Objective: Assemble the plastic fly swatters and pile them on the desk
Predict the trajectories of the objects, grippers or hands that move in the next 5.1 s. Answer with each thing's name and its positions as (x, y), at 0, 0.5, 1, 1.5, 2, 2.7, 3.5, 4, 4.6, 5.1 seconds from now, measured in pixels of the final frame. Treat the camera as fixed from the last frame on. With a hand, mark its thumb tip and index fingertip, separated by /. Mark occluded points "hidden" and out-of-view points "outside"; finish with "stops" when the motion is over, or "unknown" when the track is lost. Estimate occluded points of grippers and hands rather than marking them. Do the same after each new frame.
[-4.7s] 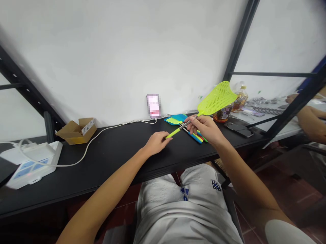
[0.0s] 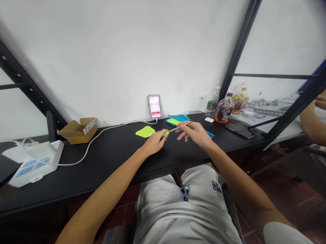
lime green swatter head: (145, 132) (145, 132) (147, 130) (169, 120) (177, 111) (175, 111) (172, 112) (151, 100) (125, 124) (127, 130)
metal swatter rod: (179, 127) (162, 116) (142, 116) (152, 122) (162, 125) (160, 124) (159, 124) (146, 119) (130, 134) hidden
lime green swatter handle: (166, 134) (154, 125) hidden hidden hidden hidden hidden (140, 146) (136, 152) (126, 157)
left hand: (167, 136)/(170, 137) (158, 128)/(159, 124) (141, 122)/(142, 125) (150, 128)/(152, 127) (156, 131)/(158, 130) (155, 130)/(158, 131) (155, 130)/(157, 131) (147, 123)/(147, 125) (132, 135)/(130, 139) (131, 141)/(126, 141)
right hand: (180, 125)/(177, 127) (169, 136)/(169, 134) (145, 138)/(152, 129) (170, 119)/(171, 120) (174, 115)/(176, 112) (172, 115)/(172, 114) (167, 119)/(166, 120) (182, 121)/(180, 121) (183, 125)/(183, 122) (184, 124)/(185, 122)

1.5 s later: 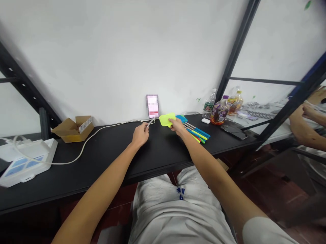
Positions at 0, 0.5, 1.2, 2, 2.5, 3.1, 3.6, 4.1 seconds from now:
lime green swatter head: (167, 120) (175, 112) (174, 111) (170, 113) (150, 100) (123, 123) (125, 129) (125, 129)
metal swatter rod: (151, 122) (160, 125) (158, 124) (157, 124) (145, 118) (127, 133) hidden hidden
lime green swatter handle: hidden hidden hidden hidden (138, 145) (133, 152) (124, 156) (119, 156)
left hand: (148, 128)/(150, 126) (154, 131)/(156, 130) (153, 129)/(156, 131) (153, 130)/(155, 131) (145, 122)/(145, 124) (130, 134)/(128, 139) (129, 141)/(123, 141) (125, 141)/(120, 139)
right hand: (168, 119)/(169, 120) (172, 116)/(174, 112) (170, 115)/(170, 114) (165, 119)/(164, 120) (180, 122)/(178, 121) (180, 125)/(180, 123) stops

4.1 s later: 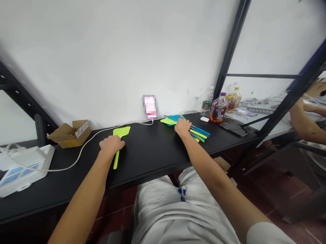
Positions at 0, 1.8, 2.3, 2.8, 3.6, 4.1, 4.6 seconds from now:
lime green swatter head: (168, 121) (177, 113) (164, 113) (149, 128) (147, 130) (147, 133) (146, 135)
metal swatter rod: hidden (163, 128) (172, 133) (168, 136) (165, 136) (157, 136) (156, 136)
lime green swatter handle: hidden (157, 136) (147, 127) (141, 127) hidden hidden hidden
left hand: (123, 144)/(118, 142) (159, 135)/(156, 139) (148, 131)/(148, 130) (144, 126)/(141, 127) (145, 127)/(139, 130) (144, 129)/(138, 134) (143, 131)/(138, 134)
right hand: (179, 124)/(179, 123) (169, 115)/(165, 121) (167, 121)/(166, 123) (159, 136)/(160, 136) (157, 137)/(160, 136) (157, 137)/(160, 140) (154, 137)/(158, 140)

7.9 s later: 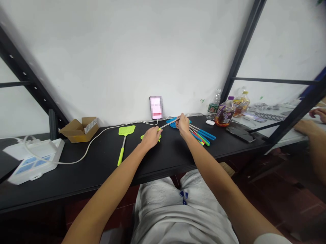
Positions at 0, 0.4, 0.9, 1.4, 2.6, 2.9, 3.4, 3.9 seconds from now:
lime green swatter head: (158, 138) (158, 138) (158, 138) (158, 136) (181, 112) stops
metal swatter rod: (171, 123) (169, 123) (163, 118) (155, 122) (164, 124) stops
lime green swatter handle: (159, 129) (158, 129) hidden hidden hidden hidden hidden (141, 141)
left hand: (161, 130)/(159, 134) (160, 129)/(159, 133) (157, 128)/(157, 127) (151, 128)/(153, 126) (158, 131)/(160, 130) stops

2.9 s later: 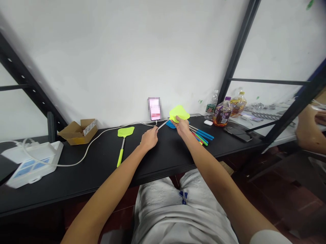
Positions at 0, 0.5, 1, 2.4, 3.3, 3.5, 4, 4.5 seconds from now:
lime green swatter head: (179, 115) (179, 115) (177, 115) (169, 113) (132, 130) (132, 130) (129, 130) (127, 130)
metal swatter rod: (163, 125) (163, 125) (162, 125) (161, 129) (130, 138) (130, 138) (127, 137) hidden
lime green swatter handle: hidden hidden (140, 142) (148, 153) (128, 158) (124, 158) (123, 158) (115, 160)
blue swatter head: hidden hidden hidden hidden (175, 122) (176, 120) (169, 115) (159, 109)
metal swatter rod: hidden hidden hidden hidden hidden hidden (188, 120) (171, 123)
blue swatter handle: hidden hidden hidden hidden (205, 134) (205, 135) (204, 123) (193, 139)
left hand: (157, 132)/(159, 131) (156, 132)/(158, 131) (155, 131)/(157, 131) (162, 134)/(159, 136) (132, 141)/(128, 143) (131, 140)/(126, 141) (129, 140)/(123, 141) (125, 140)/(121, 139)
right hand: (176, 116)/(178, 113) (175, 116)/(177, 114) (173, 116)/(175, 115) (165, 121)/(165, 122) (183, 127)/(187, 123) (183, 127)/(186, 124) (181, 119)/(176, 116) (164, 119)/(165, 122)

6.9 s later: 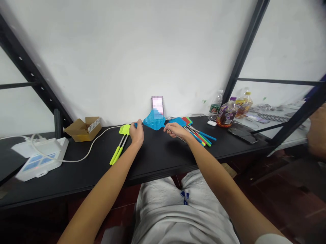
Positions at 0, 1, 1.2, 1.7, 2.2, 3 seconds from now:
blue swatter head: (154, 121) (152, 134) (152, 134) (147, 132) (151, 134) (161, 126)
metal swatter rod: (172, 131) (165, 136) (165, 136) (167, 133) (166, 132) (169, 135)
blue swatter handle: (136, 125) hidden hidden hidden hidden (149, 126)
left hand: (139, 120)/(142, 124) (149, 128)/(144, 131) (148, 128)/(144, 131) (144, 128)/(140, 132) (148, 129)/(144, 131) (154, 128)/(151, 123)
right hand: (165, 128)/(166, 131) (163, 136)/(166, 140) (162, 136)/(166, 139) (164, 134)/(170, 138) (168, 135)/(166, 135) (163, 125)/(167, 132)

